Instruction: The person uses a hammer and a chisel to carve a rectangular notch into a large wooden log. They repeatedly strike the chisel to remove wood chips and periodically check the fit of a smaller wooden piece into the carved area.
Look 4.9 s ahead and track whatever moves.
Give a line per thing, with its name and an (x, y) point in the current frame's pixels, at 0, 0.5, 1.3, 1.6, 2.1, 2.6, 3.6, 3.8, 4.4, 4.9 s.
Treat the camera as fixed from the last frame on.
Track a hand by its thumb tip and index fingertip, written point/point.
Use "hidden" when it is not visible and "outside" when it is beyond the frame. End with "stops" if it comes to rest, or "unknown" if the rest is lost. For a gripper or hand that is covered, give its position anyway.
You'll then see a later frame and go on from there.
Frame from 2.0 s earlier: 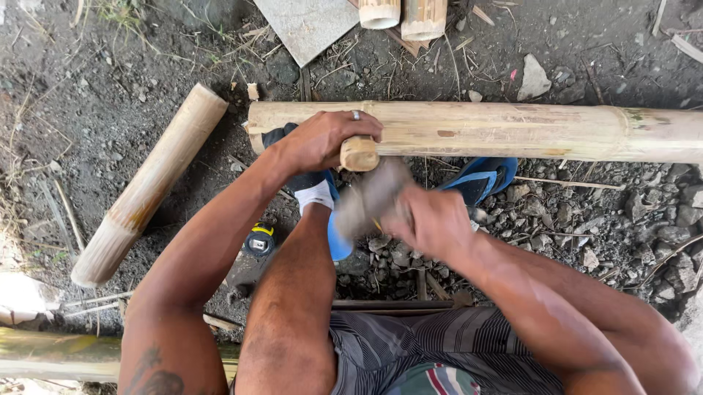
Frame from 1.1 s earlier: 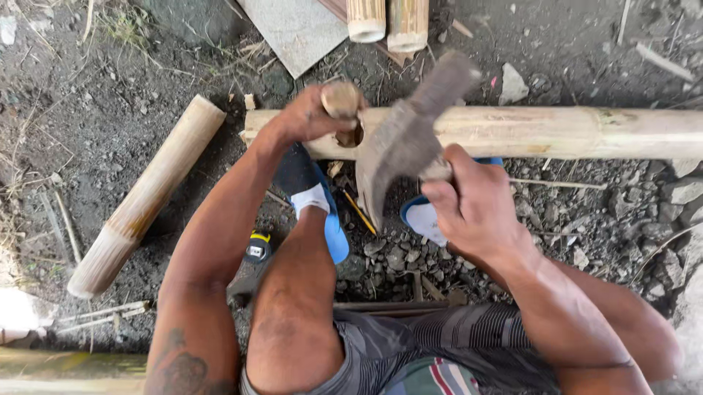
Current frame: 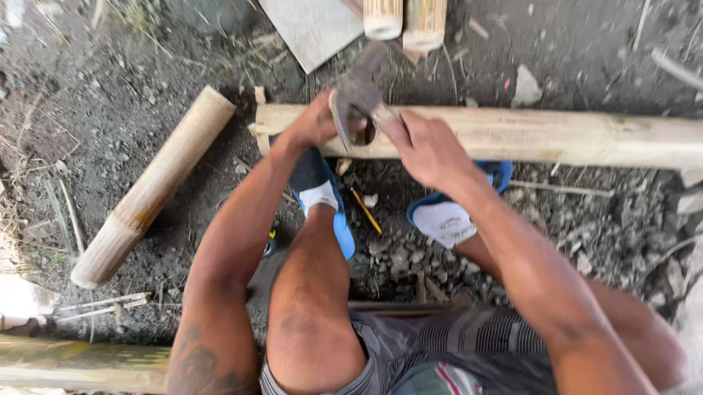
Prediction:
claw hammer: (379, 112) (420, 195) (415, 202) (439, 202) (511, 181) (541, 184) (667, 197) (538, 66) (404, 192) (408, 186)
wooden-handled chisel: (349, 110) (246, 186) (239, 198) stops
short pale bamboo tube: (154, 187) (154, 187) (153, 134) (313, 118) (339, 112) (414, 84) (437, 123) (447, 167) outside hidden
left hand: (360, 118)/(367, 100) (257, 188)/(232, 171) (179, 109)/(112, 44) (326, 102)/(289, 23) (349, 113)/(326, 42) (392, 97)/outside (439, 66)/outside (447, 78)/outside (406, 158)/(341, 47) (338, 199)/(216, 61)
right hand: (384, 122)/(397, 128) (418, 199)/(426, 204) (411, 210)/(423, 218) (431, 206)/(439, 213) (492, 180)/(490, 178) unknown

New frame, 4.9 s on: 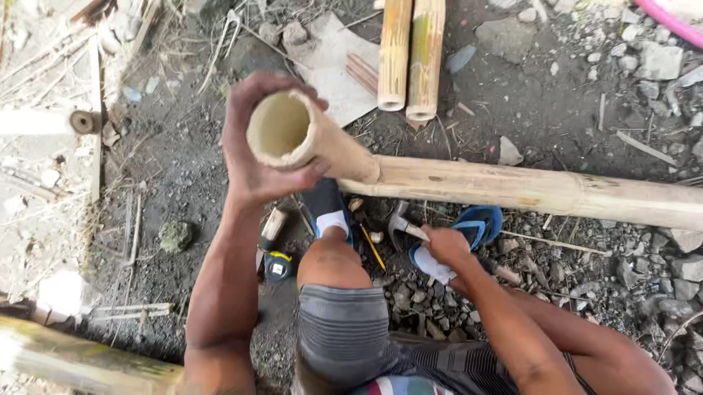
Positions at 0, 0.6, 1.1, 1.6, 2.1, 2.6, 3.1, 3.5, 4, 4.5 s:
claw hammer: (421, 234) (435, 224) stops
long bamboo pole with a hole: (544, 191) (544, 191) (544, 191) (533, 182) (512, 165) (357, 152) (348, 150) stops
short pale bamboo tube: (313, 143) (283, 61) (346, 50) (356, 52) stops
short green-streaked bamboo tube: (426, 55) (426, 55) (426, 55) (426, 55) (426, 55) (426, 55) (426, 55) (426, 55) (426, 55) (451, 59)
yellow pencil: (372, 247) (372, 247) (372, 247) (372, 247) (372, 247) (372, 247) (372, 247) (369, 241) (458, 99) hidden
left hand: (340, 141)/(293, 59) (311, 100)/(227, 50) (351, 139)/(338, 127) (382, 141)/(370, 102) (371, 196)/(386, 147) (334, 186)/(353, 141) (365, 189)/(379, 140) (369, 191)/(380, 140) (371, 188)/(379, 137) (377, 176)/(376, 133)
right hand: (423, 245)/(423, 231) (400, 176)/(379, 189) (352, 126)/(364, 108) (437, 210)/(433, 157) (467, 207)/(478, 151) (423, 200)/(427, 152) (419, 195)/(426, 167) (376, 259)/(382, 257) (434, 113)/(457, 101) (459, 123)/(438, 123)

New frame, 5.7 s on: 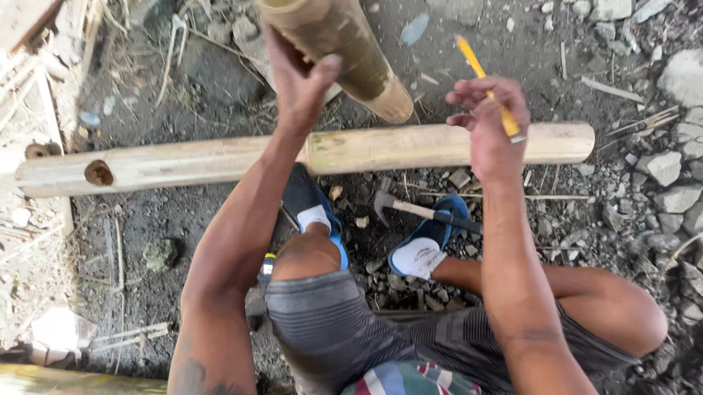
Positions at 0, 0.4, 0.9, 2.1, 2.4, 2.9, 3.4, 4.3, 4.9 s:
short green-streaked bamboo tube: (346, 49) (344, 64) (336, 90) (368, 89) (387, 84) (358, 88) (313, 143) (345, 105) (406, 143)
yellow pencil: (489, 88) (375, 144) hidden hidden hidden hidden (366, 106) hidden hidden
left hand: (334, 61)/(285, 7) (274, 26)/outside (371, 159)/(300, 29) (395, 156)/(334, 49) (400, 154)/(343, 46) (395, 161)/(347, 40) (444, 199)/(425, 112) (405, 165)/(372, 59) (404, 194)/(376, 92)
right hand: (486, 103)/(472, 83) (353, 167)/(365, 113) (357, 149)/(368, 112) (359, 143)/(368, 119) (358, 143)/(365, 122) (365, 141)/(373, 125) (370, 134)/(379, 126) (414, 178)/(418, 178) (350, 192)/(353, 182)

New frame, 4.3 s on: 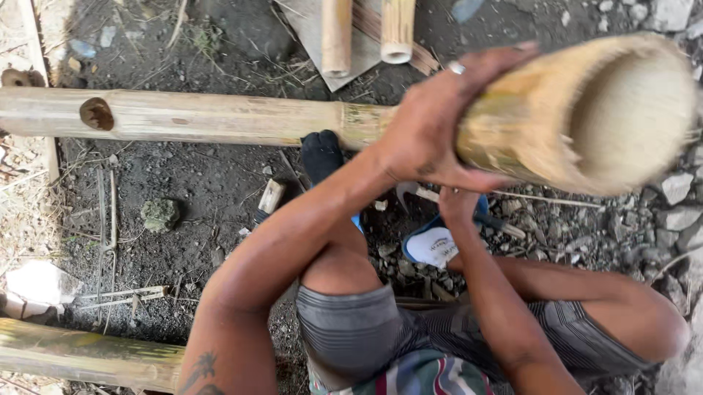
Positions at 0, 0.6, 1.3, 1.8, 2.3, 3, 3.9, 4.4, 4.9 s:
short green-streaked bamboo tube: (527, 123) (520, 160) (534, 159) (529, 129) (527, 85) (476, 12) (450, 29) (471, 37) (436, 53)
yellow pencil: hidden hidden hidden hidden (371, 86) hidden (426, 114) (477, 79) (472, 66)
left hand: (502, 178)/(518, 53) (486, 207)/(497, 91) (484, 216)/(509, 92) (494, 189)/(497, 66) (510, 155)/(510, 15) (504, 61)/outside (494, 17)/outside (425, 7)/outside (281, 223)/(258, 202)
right hand: (442, 168)/(445, 168) (373, 175)/(376, 165) (407, 161)/(409, 155) (421, 150)/(422, 147) (381, 89)/(382, 90) (385, 82)/(385, 91) (425, 106)/(418, 115) (438, 93)/(473, 69) (435, 75)/(465, 55)

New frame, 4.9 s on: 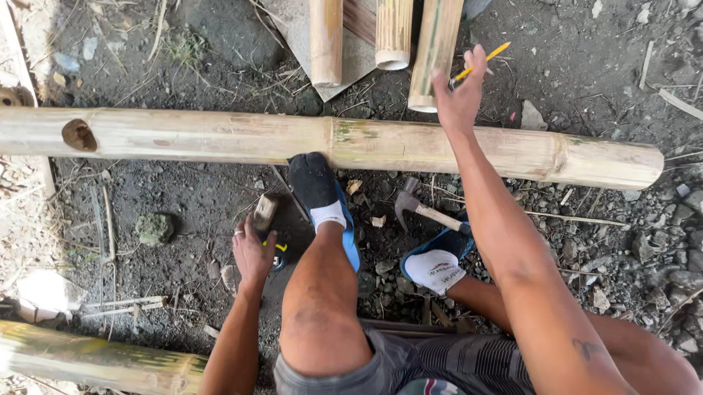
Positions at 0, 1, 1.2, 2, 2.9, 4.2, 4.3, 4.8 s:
claw hammer: (442, 218) (442, 218) (442, 218) (439, 208) (437, 162) (438, 169) (448, 168) (422, 64)
wooden-handled chisel: (263, 219) (256, 232) (260, 235) (278, 157) (315, 116) (345, 111) (349, 118) (327, 136)
short green-streaked bamboo tube: (437, 49) (441, 65) stops
left hand: (274, 231)/(249, 209) (266, 223)/(244, 208) (271, 218)/(247, 202) (269, 132)/(255, 106) (295, 80)/(283, 57) (354, 105)/(347, 85) (366, 119)/(359, 99) (360, 125)/(352, 104)
right hand: (437, 73)/(473, 50) (424, 238)/(419, 222) (440, 233)/(439, 211) (433, 216)/(442, 207) (429, 179)/(443, 171) (434, 184)/(440, 179) (441, 181)/(448, 173) (431, 129)/(454, 108)

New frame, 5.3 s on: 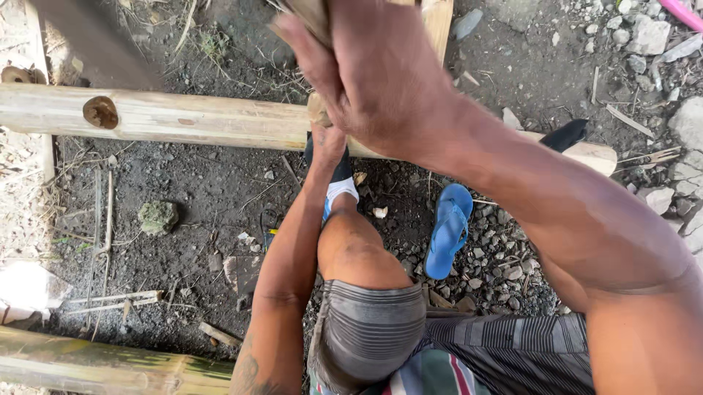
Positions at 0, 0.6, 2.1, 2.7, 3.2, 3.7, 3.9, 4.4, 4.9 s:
claw hammer: (297, 11) (261, 35) (439, 145) (448, 185) (457, 183) (584, 170) (646, 181) (660, 221) (681, 248)
wooden-handled chisel: (321, 112) (324, 108) (347, 114) (446, 63) (467, 86) (487, 116) (489, 117) (488, 129) (479, 131)
left hand: (352, 110)/(343, 97) (350, 116)/(337, 94) (344, 101)/(338, 102) (457, 69)/(446, 40) (485, 97)/(484, 71) (483, 133)/(492, 100) (487, 137)/(504, 110) (479, 148)/(495, 123) (471, 148)/(480, 129)
right hand: (314, 63)/(333, 36) (327, 85)/(325, 67) (434, 165)/(445, 158) (436, 192)/(441, 192) (442, 193)/(444, 196) (551, 181)/(563, 171) (578, 179)/(605, 168) (566, 191)/(583, 184) (481, 163)/(505, 150)

